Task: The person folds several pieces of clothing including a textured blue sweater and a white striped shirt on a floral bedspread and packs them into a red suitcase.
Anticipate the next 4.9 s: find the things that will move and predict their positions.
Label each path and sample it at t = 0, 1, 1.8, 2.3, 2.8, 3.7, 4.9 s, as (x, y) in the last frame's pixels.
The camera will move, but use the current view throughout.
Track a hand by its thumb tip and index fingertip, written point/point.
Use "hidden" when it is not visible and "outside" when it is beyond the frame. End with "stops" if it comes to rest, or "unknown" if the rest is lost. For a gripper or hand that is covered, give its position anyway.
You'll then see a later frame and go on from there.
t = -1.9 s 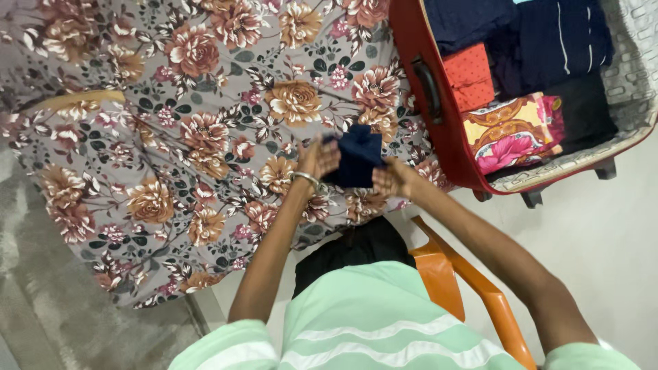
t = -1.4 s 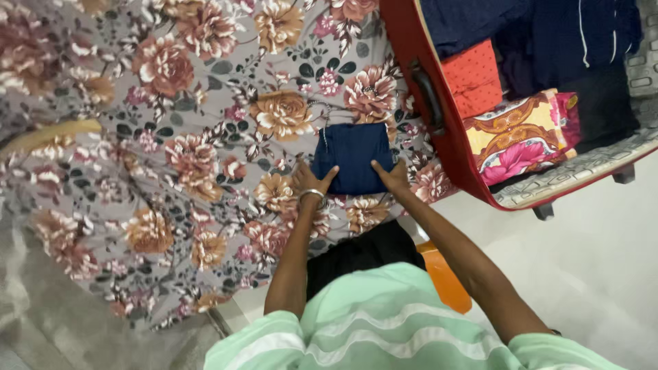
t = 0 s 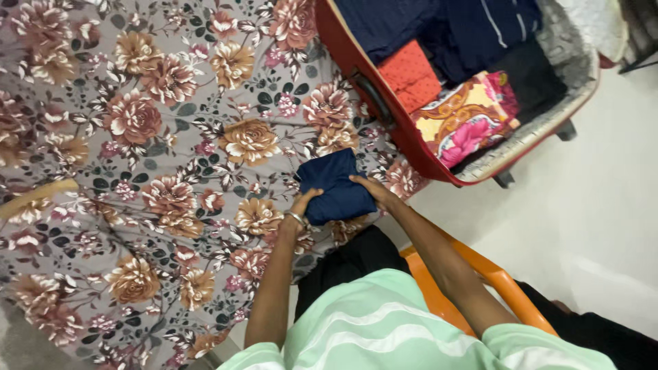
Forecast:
navy blue garment with white piping: (335, 187) (388, 130) (429, 71) (422, 62) (418, 71) (411, 78) (447, 86)
left hand: (320, 192)/(319, 192) (380, 158)/(377, 142) (439, 80)/(430, 77) (424, 69)/(399, 68) (446, 96)/(423, 62) (414, 131)/(409, 99) (368, 157)/(362, 137)
right hand: (351, 178)/(347, 184) (424, 131)/(420, 128) (479, 50)/(470, 51) (464, 37)/(457, 34) (446, 78)/(459, 42) (434, 130)/(445, 98) (400, 150)/(411, 114)

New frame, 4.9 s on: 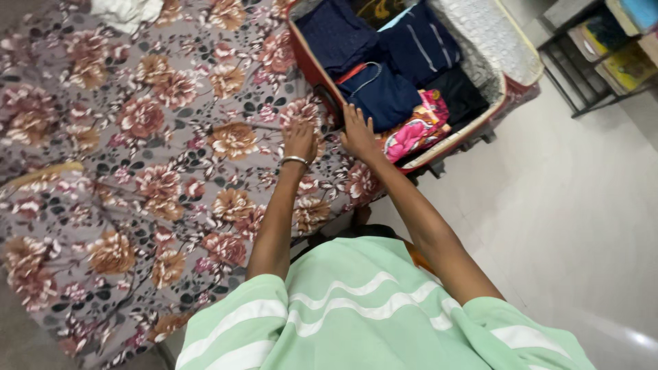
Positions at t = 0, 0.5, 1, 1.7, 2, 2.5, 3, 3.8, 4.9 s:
white striped shirt: (126, 10) (126, 10) (126, 10) (126, 10) (126, 10) (126, 10) (132, 12) (142, 22) (169, 101)
left hand: (314, 140)/(310, 124) (286, 147)/(285, 144) (262, 149)/(260, 150) (224, 154)/(220, 155) (200, 139)/(184, 130) (156, 68)/(143, 62) (157, 36)/(121, 27) (167, 30)/(135, 15) (200, 142)/(186, 120)
right hand: (342, 135)/(348, 105) (323, 144)/(321, 126) (294, 140)/(292, 123) (264, 129)/(260, 116) (243, 112)/(233, 91) (204, 76)/(179, 55) (205, 81)/(168, 60) (205, 80)/(168, 61) (226, 126)/(223, 120)

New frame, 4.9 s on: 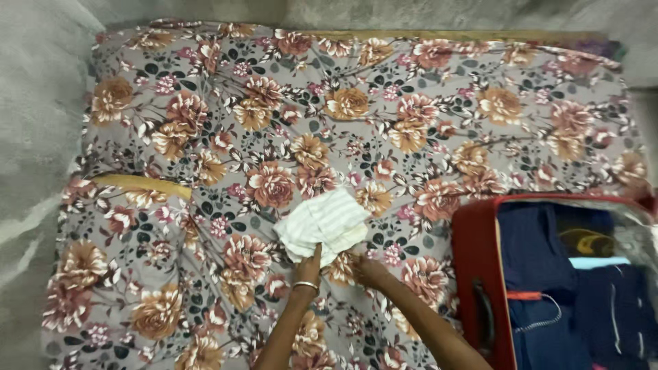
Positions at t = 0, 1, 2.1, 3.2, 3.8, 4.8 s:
white striped shirt: (322, 226) (380, 223) (410, 258) (380, 338) (391, 298) (366, 241)
left hand: (317, 271)/(319, 244) (358, 219)/(356, 212) (390, 356)/(415, 289) (345, 355)/(339, 334) (333, 276)/(317, 272) (302, 162)/(293, 148)
right hand: (350, 275)/(349, 264) (424, 237)/(426, 224) (502, 313)/(500, 302) outside/(478, 357) (512, 231)/(515, 217) (445, 153)/(450, 140)

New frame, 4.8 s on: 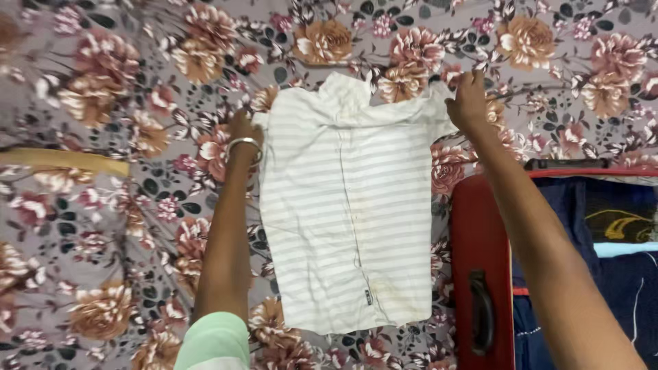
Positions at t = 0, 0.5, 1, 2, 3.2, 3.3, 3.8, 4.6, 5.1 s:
white striped shirt: (347, 206) (348, 206) (343, 202) (355, 205) (344, 247) (348, 248) (349, 243) (354, 238) (360, 278)
left hand: (258, 121)/(243, 103) (270, 129)/(262, 129) (288, 132)/(281, 143) (300, 113)/(289, 101) (279, 291)/(274, 285) (278, 303)/(284, 295) (289, 224)/(281, 208) (285, 203)/(286, 197) (305, 290)/(300, 264)
right hand: (450, 100)/(460, 80) (435, 110)/(445, 103) (383, 133)/(387, 132) (396, 119)/(401, 101) (418, 273)/(412, 264) (423, 281)/(415, 269) (408, 217)/(408, 196) (406, 194)/(404, 177) (431, 257)/(416, 237)

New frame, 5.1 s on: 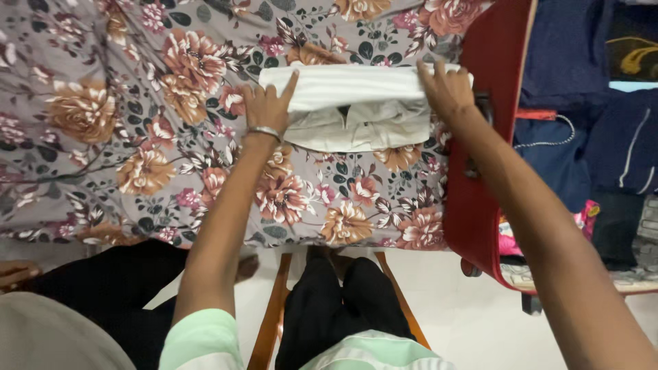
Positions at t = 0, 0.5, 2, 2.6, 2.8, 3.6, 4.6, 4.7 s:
white striped shirt: (358, 103) (363, 133) (356, 140) (427, 147) (423, 140) (416, 137) (401, 140) (403, 134)
left hand: (298, 112)/(295, 74) (308, 177)/(303, 144) (299, 139)/(288, 133) (428, 143)/(430, 139) (417, 137)/(422, 122) (422, 142)/(415, 109) (390, 129)/(377, 117) (391, 127)/(382, 112)
right hand: (434, 86)/(422, 61) (404, 176)/(418, 127) (363, 150)/(367, 121) (451, 113)/(444, 109) (444, 141)/(476, 105) (448, 116)/(447, 111) (415, 119)/(428, 103) (422, 123)/(426, 102)

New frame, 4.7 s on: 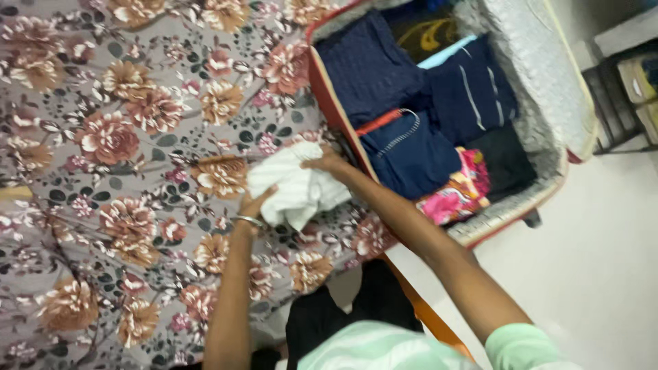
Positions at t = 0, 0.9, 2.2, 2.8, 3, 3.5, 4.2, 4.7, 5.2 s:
white striped shirt: (296, 185) (448, 132) (429, 154) (436, 153) (431, 152) (425, 152) (418, 137) (418, 137) hidden
red suitcase: (437, 113) (437, 113) (437, 113) (437, 93) (441, 95) (448, 99) (446, 133) (419, 153) (415, 136)
left hand: (276, 190)/(271, 181) (493, 147)/(517, 133) (477, 164)/(462, 132) (516, 125)/(509, 92) (512, 119)/(510, 87) (497, 119)/(500, 88) (413, 156)/(424, 133) (310, 158)/(308, 145) (307, 133)/(304, 130)
right hand: (303, 169)/(302, 152) (554, 133)/(568, 119) (484, 151)/(496, 125) (576, 114)/(601, 117) (572, 115)/(584, 114) (592, 115)/(596, 103) (580, 157)/(610, 143) (523, 197)/(524, 184) (461, 172)/(463, 164)

